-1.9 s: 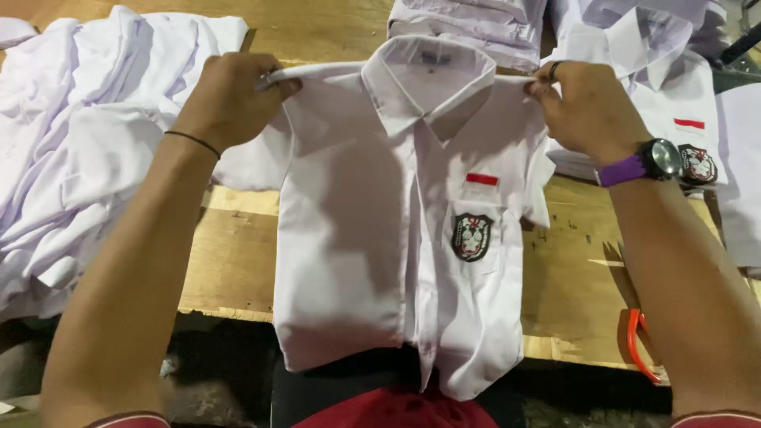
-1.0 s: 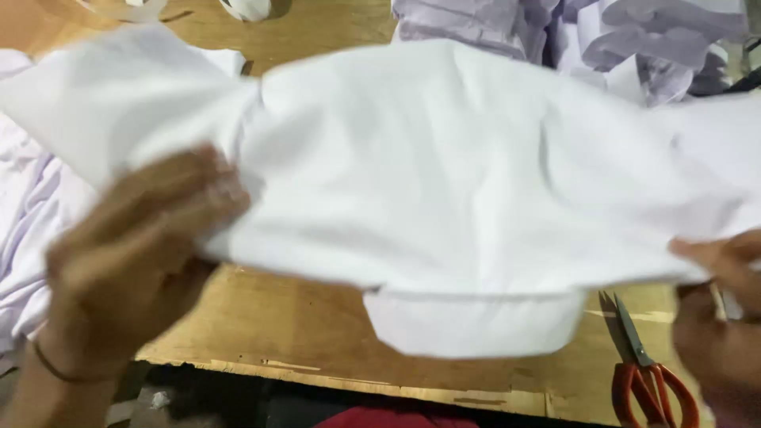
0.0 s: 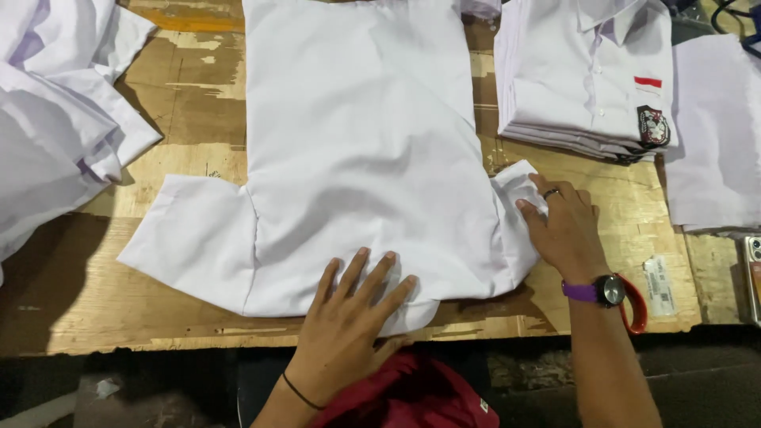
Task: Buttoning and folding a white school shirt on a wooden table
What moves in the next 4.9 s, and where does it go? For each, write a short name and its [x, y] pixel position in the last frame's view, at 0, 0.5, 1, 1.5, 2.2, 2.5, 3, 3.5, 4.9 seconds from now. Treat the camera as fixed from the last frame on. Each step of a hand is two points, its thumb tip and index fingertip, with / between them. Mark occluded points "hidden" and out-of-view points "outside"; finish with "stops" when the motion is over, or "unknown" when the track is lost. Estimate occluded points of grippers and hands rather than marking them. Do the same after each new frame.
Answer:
white school shirt with badge: [366, 155] [365, 163] [363, 174] [362, 168] [366, 165] [371, 168] [361, 176] stops
left hand: [405, 338]/[414, 281] [412, 331]/[438, 296] [438, 322]/[452, 298] [455, 300]/[455, 287] [420, 301]/[428, 277] [253, 320]/[213, 267] [187, 254]/[154, 218] [180, 255]/[131, 220] [347, 337]/[358, 330]
right hand: [528, 203]/[536, 177] [514, 169]/[518, 177] [454, 60]/[475, 71] [450, 39]/[468, 29] [400, 45]/outside [437, 170]/[438, 84] [490, 253]/[504, 212] [490, 252]/[504, 214] [420, 326]/[413, 311]

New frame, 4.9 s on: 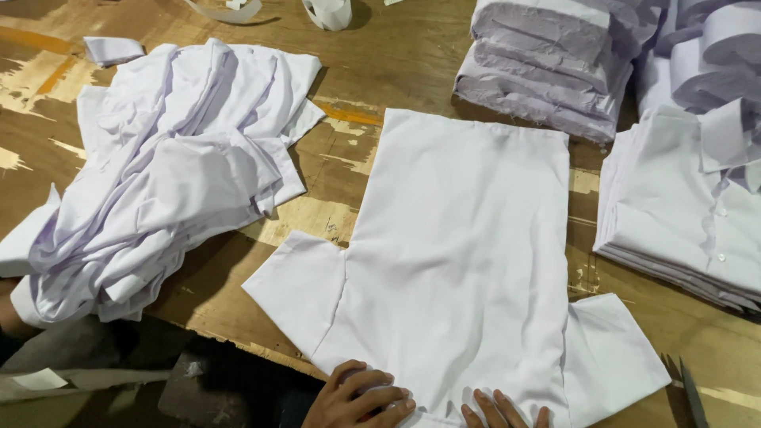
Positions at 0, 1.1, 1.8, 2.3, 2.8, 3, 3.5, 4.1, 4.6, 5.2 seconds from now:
white school shirt with badge: [458, 267] [458, 267] [451, 271] [452, 262] [453, 262] [452, 265] [451, 259] [451, 279] [437, 300] [439, 290]
left hand: [400, 406]/[412, 404] [276, 301]/[282, 277] [278, 260]/[268, 253] [455, 409]/[472, 401] [417, 410]/[433, 409] outside/[438, 402] [334, 385]/[351, 346] [309, 378]/[329, 372] [274, 409]/[296, 395] [332, 229]/[323, 226]
right hand: [469, 426]/[465, 406] [592, 395]/[610, 371] [630, 330]/[648, 306] [618, 293]/[630, 297] [613, 295]/[624, 297] [633, 309]/[639, 307] outside/[543, 411] outside outside [589, 282]/[595, 279]

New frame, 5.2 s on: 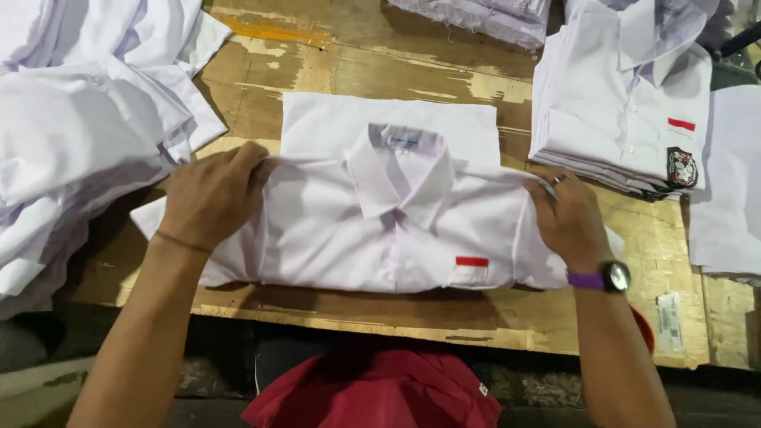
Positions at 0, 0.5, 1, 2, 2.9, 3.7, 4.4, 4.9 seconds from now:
white school shirt with badge: [392, 214] [389, 202] [388, 199] [389, 205] stops
left hand: [267, 167]/[256, 164] [282, 152]/[266, 147] [354, 134]/[337, 110] [370, 155]/[378, 148] [373, 147]/[373, 137] [368, 161]/[369, 138] [384, 181]/[383, 165] [370, 198]/[382, 177]
right hand: [527, 185]/[532, 181] [501, 165]/[516, 167] [519, 255]/[521, 243] [423, 147]/[415, 137] [418, 151]/[419, 134] [423, 160]/[424, 141] [410, 183]/[397, 160] [408, 195]/[406, 182]

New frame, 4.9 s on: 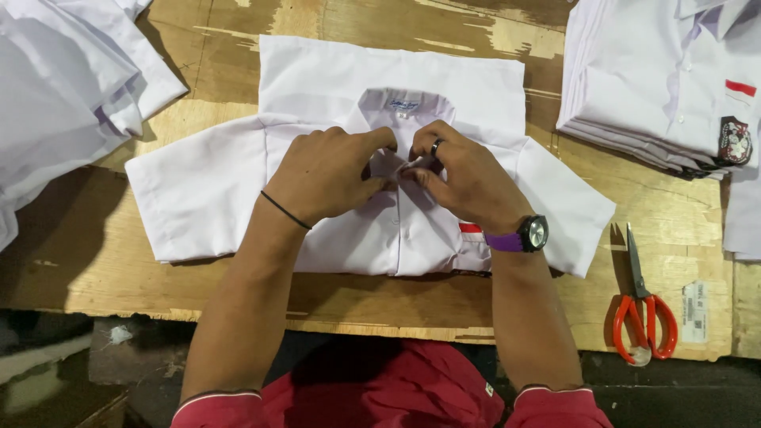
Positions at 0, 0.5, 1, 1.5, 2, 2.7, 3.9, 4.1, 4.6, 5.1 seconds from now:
left hand: [373, 179]/[387, 152] [384, 177]/[387, 147] [392, 171]/[397, 160] [395, 177]/[398, 166] [387, 170]/[388, 155] [364, 114]/[362, 107] [382, 112]/[383, 120] [387, 117]/[390, 116] [404, 128]/[408, 126] [358, 131]/[365, 119]
right hand: [418, 175]/[415, 158] [413, 168]/[416, 157] [420, 181]/[415, 154] [419, 179]/[419, 165] [414, 168]/[413, 163] [417, 164]/[418, 151] [455, 125]/[449, 118] [450, 126]/[449, 123] [435, 129]/[441, 129] [443, 130]/[451, 119]

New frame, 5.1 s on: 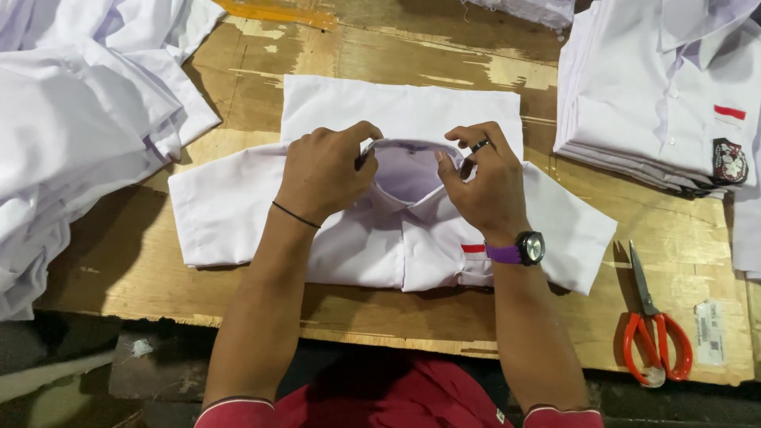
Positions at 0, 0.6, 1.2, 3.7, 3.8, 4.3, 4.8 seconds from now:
white school shirt with badge: [400, 209] [401, 211] [399, 212] [409, 339] [409, 348] [413, 258] [410, 196]
left hand: [365, 156]/[371, 146] [402, 179]/[411, 149] [404, 194]/[405, 181] unknown
right hand: [440, 154]/[447, 144] [434, 164]/[437, 146] [425, 204]/[413, 184] outside/[617, 416] [603, 406]/[593, 385] [609, 165]/[612, 170] [507, 67]/[540, 86]

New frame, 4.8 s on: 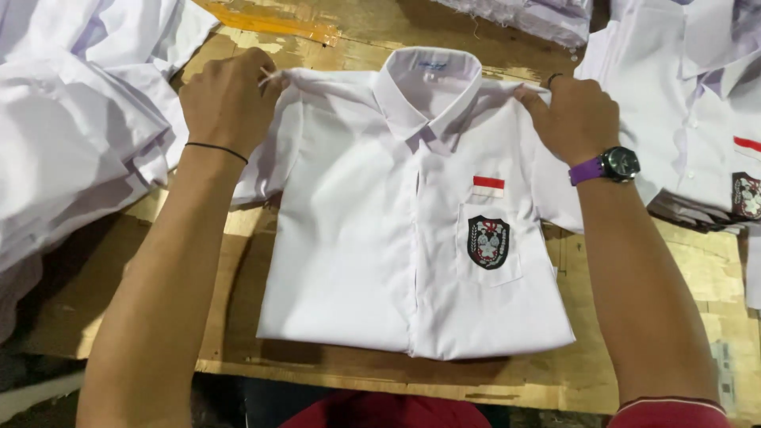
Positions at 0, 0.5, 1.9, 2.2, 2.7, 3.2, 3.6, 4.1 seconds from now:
white school shirt with badge: [414, 220] [412, 227] [398, 234] [390, 271] [396, 255] [397, 272] [391, 246] [388, 234]
left hand: [282, 83]/[264, 70] [253, 320]/[261, 278] [258, 349]/[229, 377] [224, 383]/[228, 357] [294, 427]/[293, 399] [273, 284]/[269, 257] [290, 221]/[241, 159] [215, 180]/[188, 149]
right hand: [520, 89]/[553, 109] [422, 141]/[433, 109] [554, 341]/[555, 321] [593, 348]/[579, 313] [531, 391]/[550, 364] [459, 216]/[456, 201] [382, 107]/[389, 101] [383, 98]/[388, 92]

